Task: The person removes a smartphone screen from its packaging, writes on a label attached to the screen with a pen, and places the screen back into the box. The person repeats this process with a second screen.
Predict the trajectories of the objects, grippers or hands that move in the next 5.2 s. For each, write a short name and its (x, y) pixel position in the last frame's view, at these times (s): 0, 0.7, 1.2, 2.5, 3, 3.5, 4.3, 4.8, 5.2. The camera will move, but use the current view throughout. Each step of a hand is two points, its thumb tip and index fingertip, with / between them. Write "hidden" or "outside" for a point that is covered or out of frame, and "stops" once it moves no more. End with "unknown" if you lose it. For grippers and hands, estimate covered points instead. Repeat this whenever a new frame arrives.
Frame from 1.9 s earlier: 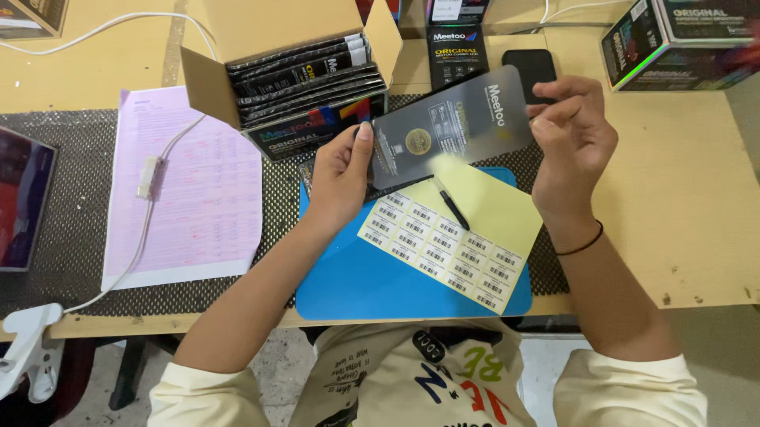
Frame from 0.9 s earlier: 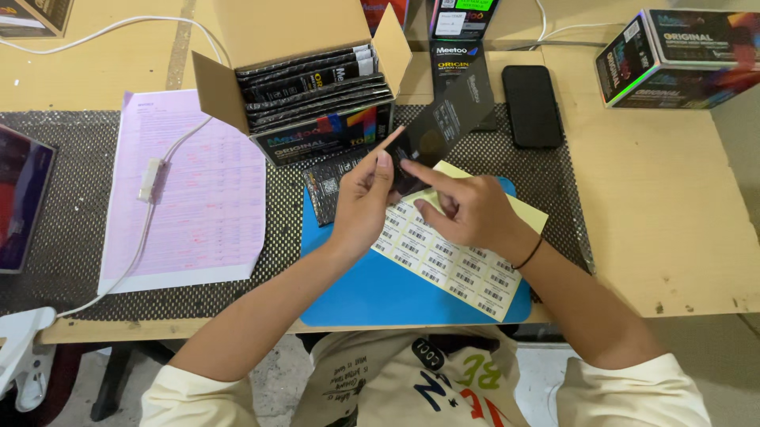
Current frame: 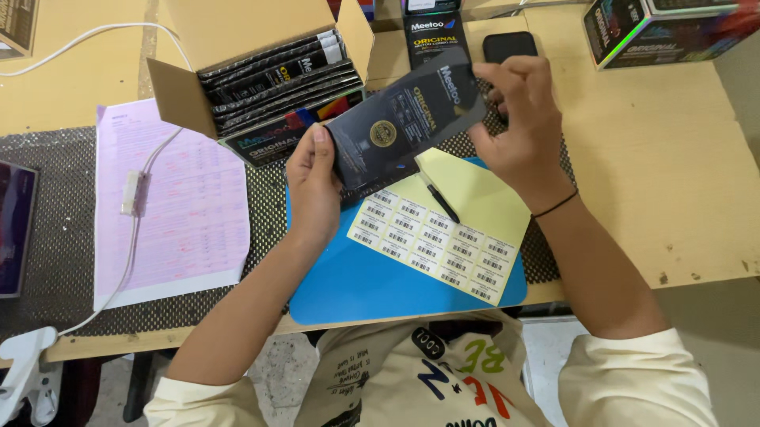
phone screen with orange flex cable: (404, 120) (437, 159) (354, 102) (343, 106) (345, 109) (381, 124) (418, 161) (415, 154) (373, 170)
small white barcode label: hidden hidden hidden (406, 149) (404, 158) (451, 131) (419, 161) (413, 151) (374, 163)
left hand: (321, 133)/(344, 154) (349, 157)/(403, 159) (343, 132)/(344, 106) (332, 135)/(335, 120) (335, 136)/(340, 120) (366, 147)/(368, 133) (399, 191)/(411, 174) (398, 182)/(398, 168) (356, 146)/(367, 121)
right hand: (483, 113)/(478, 70) (484, 144)/(500, 120) (423, 155)/(429, 138) (406, 161)/(399, 150) (402, 184)/(402, 160) (451, 127)/(448, 109) (427, 155)/(423, 125) (426, 146)/(441, 126) (425, 166)/(434, 164)

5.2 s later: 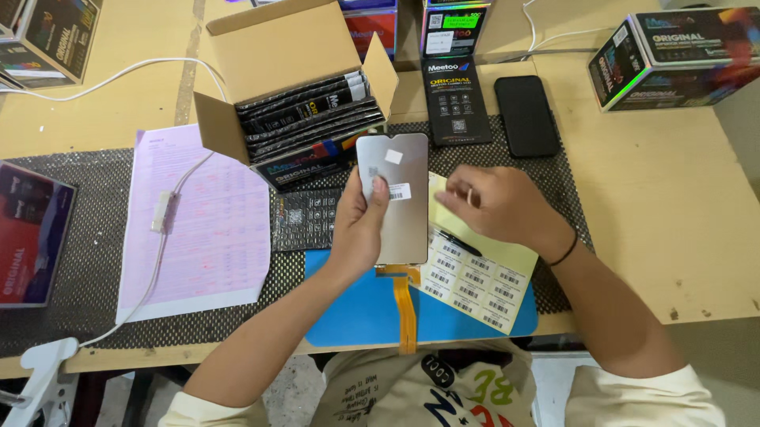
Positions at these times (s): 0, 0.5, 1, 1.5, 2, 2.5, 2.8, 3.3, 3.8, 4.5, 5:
phone screen with orange flex cable: (395, 198) (379, 189) (411, 195) (417, 201) (413, 202) (411, 203) (411, 201) (411, 202) (412, 203) (394, 195) (417, 213)
black and clear pen: (454, 240) (481, 166) (513, 204) (500, 227) (493, 229) (493, 231) (493, 230) (493, 229) (493, 239) (454, 157) (473, 210)
small white barcode label: (397, 192) (379, 184) (408, 193) (417, 202) (413, 202) (411, 201) (411, 201) (411, 202) (412, 203) (395, 187) (418, 207)
left hand: (381, 176)/(391, 154) (349, 179)/(364, 154) (405, 207)/(402, 180) (411, 223)/(409, 202) (409, 219)/(409, 206) (407, 214)/(405, 203) (407, 216)/(407, 205) (405, 218)/(403, 205) (407, 220)/(403, 210) (389, 186)/(393, 164) (404, 200)/(402, 170)
right hand: (443, 197)/(451, 195) (463, 194)/(473, 188) (448, 198)/(459, 193) (445, 197)/(465, 215) (441, 195)/(459, 213) (444, 193)/(462, 214) (444, 192)/(461, 215) (445, 192)/(461, 215) (443, 197)/(458, 222) (446, 178)/(459, 154) (466, 176)/(457, 127)

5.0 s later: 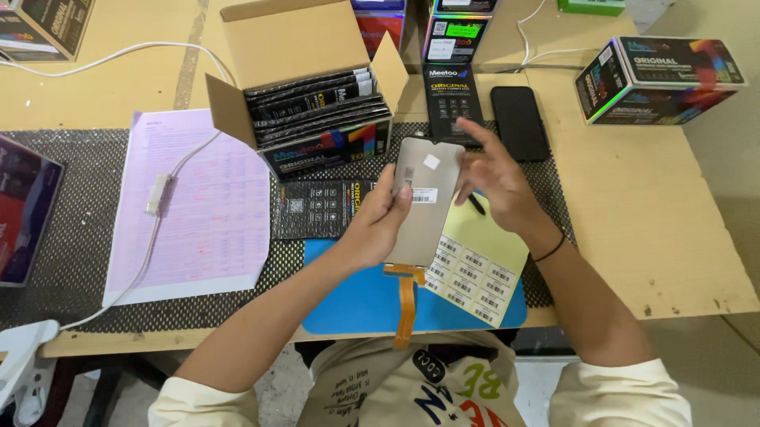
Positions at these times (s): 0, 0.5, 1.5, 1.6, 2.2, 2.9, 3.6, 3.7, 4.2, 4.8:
phone screen with orange flex cable: (422, 202) (501, 153) (443, 144) hidden hidden hidden hidden hidden hidden hidden
black Meetoo packaging sleeve: (330, 209) (354, 202) (372, 178) (371, 179) (381, 167) (331, 113) (334, 98) (323, 97) (325, 87) (258, 71)
black and clear pen: (474, 202) (474, 202) hidden hidden hidden (454, 176) (438, 157) stops
small white barcode label: (423, 196) (507, 141) hidden hidden hidden hidden hidden hidden hidden hidden
left hand: (411, 187)/(407, 161) (376, 245)/(374, 163) (416, 201)/(393, 128) (419, 203)/(397, 134) (369, 174)/(372, 144) (265, 118)/(280, 100) (284, 110)/(304, 90) (266, 115)/(277, 88) (268, 109)/(277, 84) (256, 92)/(254, 92)
right hand: (470, 167)/(461, 123) (537, 124)/(540, 98) (476, 154)/(479, 129) (423, 198)/(432, 154) (437, 186)/(443, 143) (435, 180)/(431, 168) (429, 188)/(426, 177) (429, 190)/(426, 178) (427, 193)/(422, 184) (423, 196)/(421, 187)

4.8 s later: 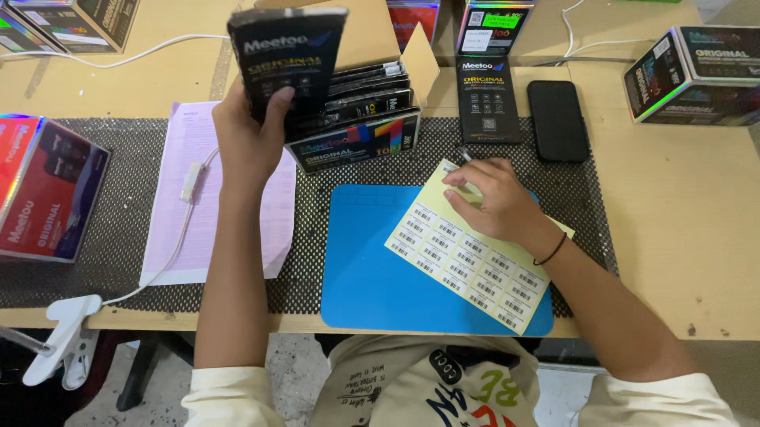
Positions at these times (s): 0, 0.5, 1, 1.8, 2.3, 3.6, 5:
black Meetoo packaging sleeve: (287, 65) (331, 69) (336, 67) (365, 92) hidden hidden hidden
black Meetoo packaging sleeve: (487, 100) (487, 100) (487, 100) (487, 100) (487, 100) (442, 145) (418, 178)
left hand: (285, 87)/(282, 86) (309, 102)/(284, 78) (303, 93)/(291, 86) (351, 110)/(339, 98) (360, 118)/(343, 113) (433, 227)/(401, 117) (433, 227)/(430, 158)
right hand: (448, 196)/(446, 187) (448, 198)/(445, 190) (445, 201)/(442, 190) (458, 184)/(455, 170) (495, 145)/(502, 138) (459, 191)/(464, 185) (611, 110)/(596, 114)

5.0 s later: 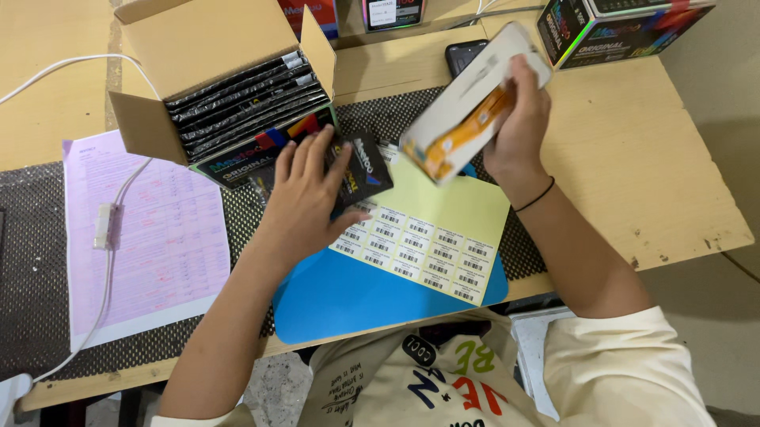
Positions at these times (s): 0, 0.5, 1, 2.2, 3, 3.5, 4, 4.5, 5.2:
phone screen with orange flex cable: (475, 104) (381, 158) (400, 117) (401, 115) (441, 94) (464, 71) (437, 96) (433, 108) (447, 99)
black Meetoo packaging sleeve: (332, 176) (317, 182) stops
left hand: (369, 219)/(349, 150) (352, 183)/(356, 160) (396, 222)/(383, 198) (376, 215)/(392, 221) (393, 213)/(398, 207) (394, 229)/(405, 222) (390, 286)/(409, 257) (389, 296)/(408, 267) (388, 299)/(405, 266)
right hand: (518, 64)/(507, 70) (404, 162)/(396, 172) (399, 186)/(402, 196) (412, 169)/(411, 180) (427, 149)/(425, 159) (460, 103)/(455, 110) (445, 118)/(449, 138) (442, 126)/(453, 145) (472, 110)/(479, 158)

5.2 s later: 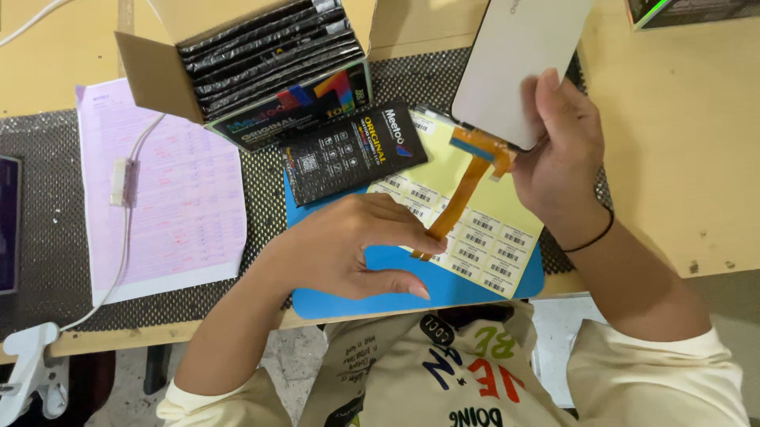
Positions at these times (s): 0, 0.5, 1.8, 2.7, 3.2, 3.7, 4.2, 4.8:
phone screen with orange flex cable: (522, 57) (451, 74) (398, 161) (433, 75) (429, 66) (344, 37) (402, 34) (403, 32)
clear printed protective film: hidden hidden hidden (436, 75) (414, 108) (418, 122) (446, 140) (436, 146)
left hand: (423, 296)/(444, 257) (441, 255)/(449, 199) (391, 190)/(400, 188) (394, 146)/(376, 113) (410, 154)/(394, 122) (368, 138)/(312, 78) (365, 151)/(335, 87) (373, 148)/(341, 79)
right hand: (550, 72)/(545, 134) (470, 135)/(478, 167) (435, 163)/(429, 208) (533, 46)/(530, 36) (432, 159)/(426, 166) (545, 107)/(537, 109) (560, 105)/(552, 101) (541, 114)/(535, 107)

